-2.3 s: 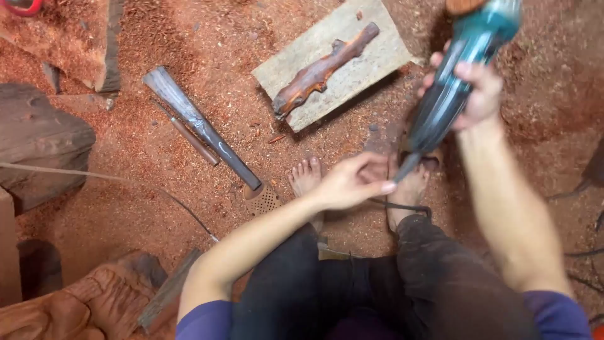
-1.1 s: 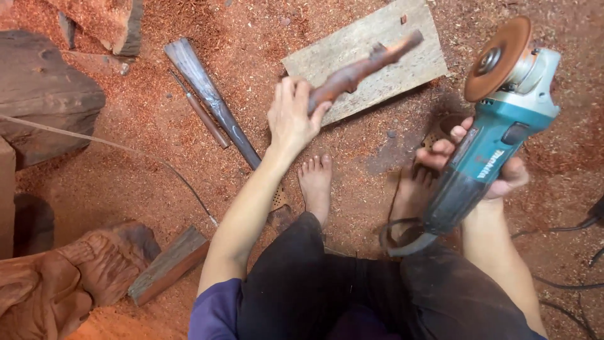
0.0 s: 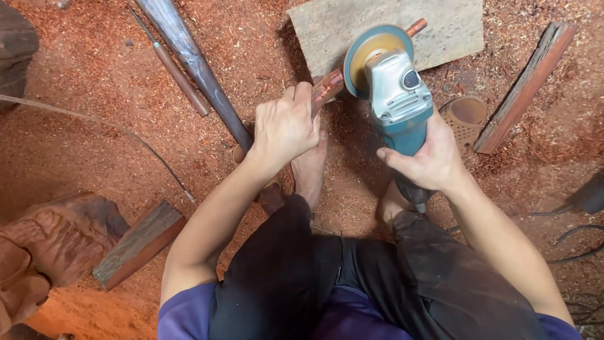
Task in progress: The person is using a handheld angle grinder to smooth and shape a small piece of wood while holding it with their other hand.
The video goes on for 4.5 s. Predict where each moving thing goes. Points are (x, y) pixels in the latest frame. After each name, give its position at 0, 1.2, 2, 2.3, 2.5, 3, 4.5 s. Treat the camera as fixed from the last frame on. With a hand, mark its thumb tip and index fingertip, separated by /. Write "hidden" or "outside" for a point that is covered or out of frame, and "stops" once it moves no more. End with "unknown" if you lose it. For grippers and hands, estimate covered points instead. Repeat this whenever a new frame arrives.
teal angle grinder: (401, 109) (398, 111) (396, 116) (399, 119) (399, 116) (400, 124) (426, 128)
left hand: (314, 113)/(305, 102) (312, 122)/(306, 105) (311, 106)/(299, 95) (310, 111)/(299, 93) (311, 110)/(299, 92) (311, 110)/(300, 93) (312, 101)/(297, 79)
right hand: (370, 154)/(397, 112) (372, 144)/(404, 101) (381, 152)/(394, 98) (384, 156)/(394, 108) (383, 152)/(396, 101) (385, 159)/(399, 107) (404, 159)/(426, 104)

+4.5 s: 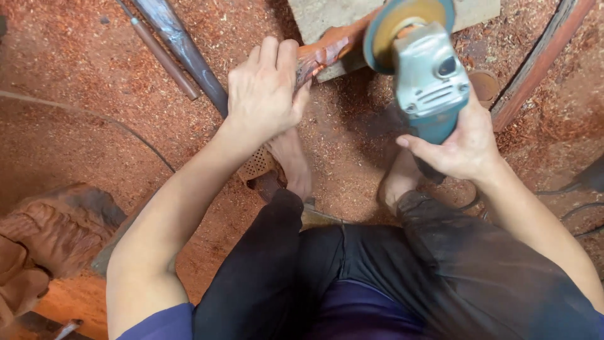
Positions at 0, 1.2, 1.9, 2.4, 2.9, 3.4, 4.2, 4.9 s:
teal angle grinder: (432, 104) (407, 106) (415, 88) (411, 81) (405, 89) (408, 82) (413, 92) (415, 78)
small knobby reddish wood piece: (340, 41) (334, 52) (339, 45) (339, 45) (336, 46) (339, 45) (347, 42) (351, 41)
left hand: (304, 74)/(287, 48) (303, 92)/(289, 67) (305, 80)/(296, 53) (299, 71)/(297, 44) (300, 67)/(293, 50) (320, 83)/(295, 64) (330, 92)/(307, 64) (327, 92)/(311, 77)
right hand: (406, 139)/(433, 77) (393, 137)/(422, 89) (396, 128)/(418, 63) (397, 124)/(419, 65) (387, 129)/(413, 81) (386, 121)/(415, 75) (388, 131)/(422, 83) (397, 120)/(433, 72)

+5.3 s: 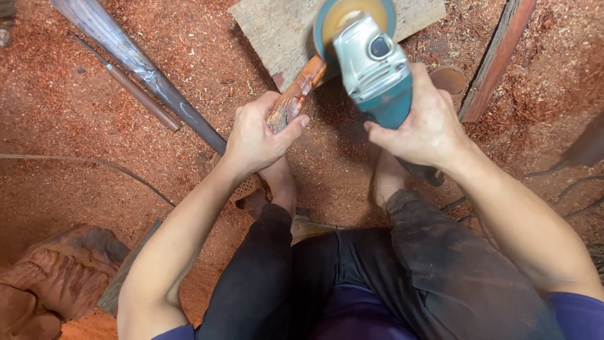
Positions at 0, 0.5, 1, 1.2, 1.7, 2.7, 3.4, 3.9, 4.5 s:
teal angle grinder: (379, 87) (464, 81) (378, 96) (378, 101) (376, 105) (371, 104) (371, 102) (370, 93) (368, 95)
small knobby reddish wood piece: (316, 66) (312, 63) (313, 67) (309, 71) (307, 77) (304, 75) stops
left hand: (300, 120)/(291, 112) (292, 114)/(264, 83) (292, 120)/(270, 89) (291, 117)/(270, 88) (284, 110)/(273, 85) (295, 126)/(277, 96) (294, 124)/(282, 101) (290, 120)/(279, 101) (286, 122)/(268, 98)
right hand: (374, 126)/(400, 65) (422, 118)/(455, 74) (359, 132)/(390, 89) (361, 140)/(386, 91) (362, 143)/(384, 97) (361, 146)/(382, 97) (361, 148)/(378, 97) (364, 137)/(382, 89) (365, 138)/(388, 88)

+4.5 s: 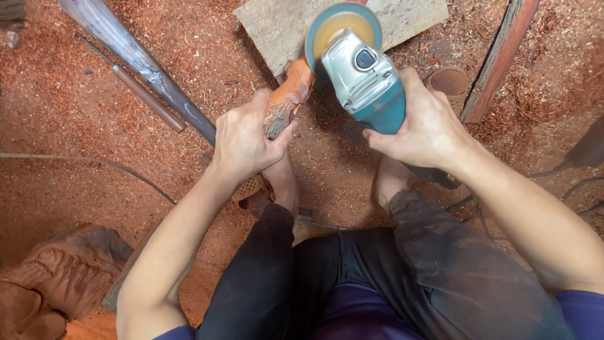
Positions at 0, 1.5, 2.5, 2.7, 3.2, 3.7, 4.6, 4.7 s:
teal angle grinder: (370, 94) (373, 92) (371, 91) (367, 90) (361, 88) (391, 99) (371, 90) (372, 89)
small knobby reddish wood piece: (303, 72) (302, 69) (299, 71) (302, 68) (294, 72) (296, 59) (301, 67) (303, 67)
left hand: (288, 123)/(271, 99) (290, 118)/(278, 113) (292, 119)/(279, 130) (290, 119)/(281, 131) (288, 111)/(285, 132) (261, 92)/(269, 102) (284, 117)/(267, 114) (287, 123)/(266, 116)
right hand: (367, 138)/(390, 88) (366, 136)/(389, 87) (364, 138)/(371, 77) (364, 130)/(388, 78) (353, 134)/(369, 83) (363, 135)/(392, 90) (360, 129)/(384, 80) (362, 128)/(386, 80)

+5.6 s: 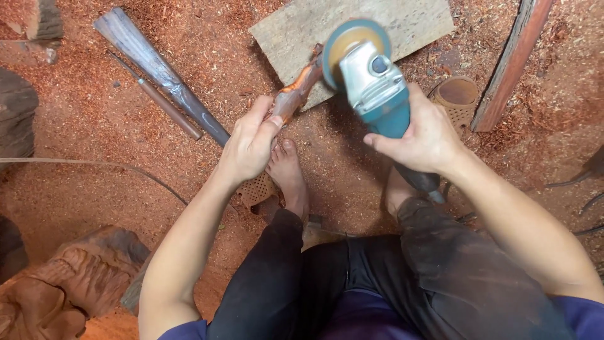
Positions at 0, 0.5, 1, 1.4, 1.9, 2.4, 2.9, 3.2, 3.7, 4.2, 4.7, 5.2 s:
teal angle grinder: (382, 102) (375, 94) (383, 77) (392, 81) (381, 104) (428, 91) (394, 93) (396, 85) (420, 77) (403, 98) (403, 100) (388, 98)
small knobby reddish wood piece: (310, 76) (312, 74) (309, 72) (309, 76) (303, 84) (303, 85) (304, 90) (300, 92) (308, 92) (312, 95) (299, 100) (291, 101)
left hand: (279, 119)/(285, 115) (287, 122)/(286, 102) (274, 113)/(279, 108) (273, 119)/(279, 105) (281, 130)/(274, 103) (269, 123)/(268, 89) (275, 139)/(270, 101) (276, 144)/(269, 103) (288, 136)/(271, 100) (292, 145)/(285, 111) (278, 156)/(272, 120) (276, 148)/(275, 118)
right hand: (369, 139)/(393, 96) (375, 125)/(400, 82) (381, 111)/(409, 64) (382, 125)/(394, 78) (370, 140)/(392, 95) (394, 121)/(434, 77) (374, 134)/(396, 91) (380, 129)/(411, 85) (400, 121)/(416, 78) (378, 141)/(405, 98) (381, 146)/(402, 105) (370, 143)/(391, 102)

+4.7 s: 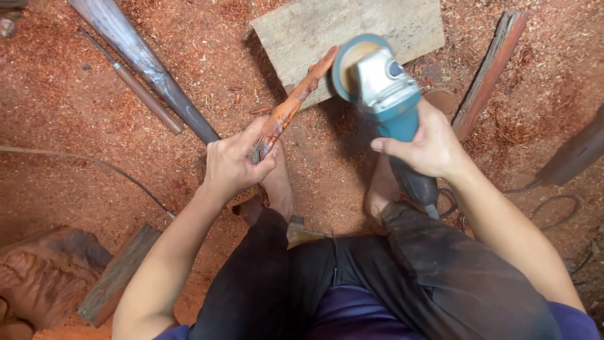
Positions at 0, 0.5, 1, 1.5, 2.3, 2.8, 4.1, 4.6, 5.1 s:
teal angle grinder: (394, 106) (380, 104) (381, 99) (373, 96) (368, 116) (384, 114) (371, 92) (373, 89) (357, 110)
small knobby reddish wood piece: (294, 100) (286, 101) (285, 102) (281, 96) (275, 117) (275, 115) (266, 116) (266, 110) (256, 119)
left hand: (270, 155)/(265, 118) (268, 147)/(268, 116) (264, 148)/(268, 125) (253, 131)/(262, 135) (257, 154)/(253, 125) (257, 152)/(252, 125) (248, 140)/(251, 120) (245, 134)/(250, 117) (233, 134)/(230, 156)
right hand: (373, 148)/(392, 111) (363, 145)/(381, 108) (363, 140)/(382, 102) (358, 139)/(382, 94) (358, 153)/(375, 113) (370, 153)/(390, 113) (363, 135)/(383, 94) (365, 131)/(386, 88) (350, 147)/(366, 106)

